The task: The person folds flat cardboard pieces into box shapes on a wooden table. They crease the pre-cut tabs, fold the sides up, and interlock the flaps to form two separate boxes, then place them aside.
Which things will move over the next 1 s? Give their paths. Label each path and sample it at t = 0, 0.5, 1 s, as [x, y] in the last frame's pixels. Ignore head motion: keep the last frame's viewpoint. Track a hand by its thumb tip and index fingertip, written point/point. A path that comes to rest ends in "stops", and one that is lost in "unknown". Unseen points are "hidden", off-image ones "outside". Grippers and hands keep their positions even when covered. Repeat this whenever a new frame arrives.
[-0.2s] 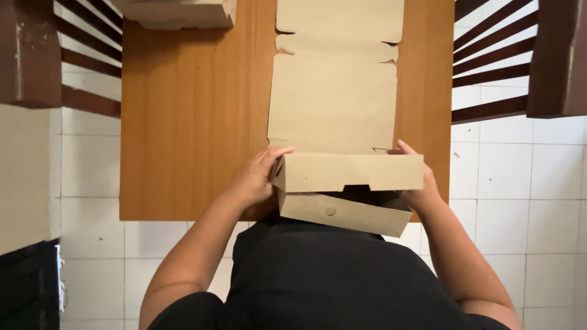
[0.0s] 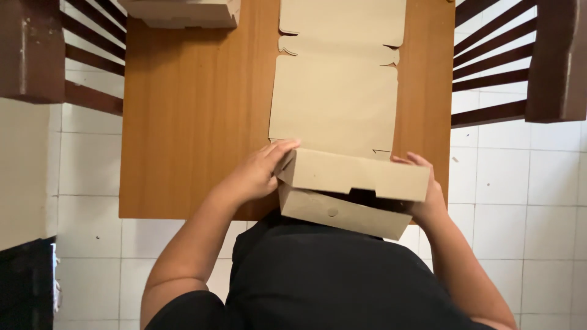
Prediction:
left hand: [271, 177]/[298, 144] [273, 177]/[305, 147] [260, 181]/[287, 146]
right hand: [395, 192]/[414, 154] [403, 213]/[420, 184] [402, 218]/[407, 166]

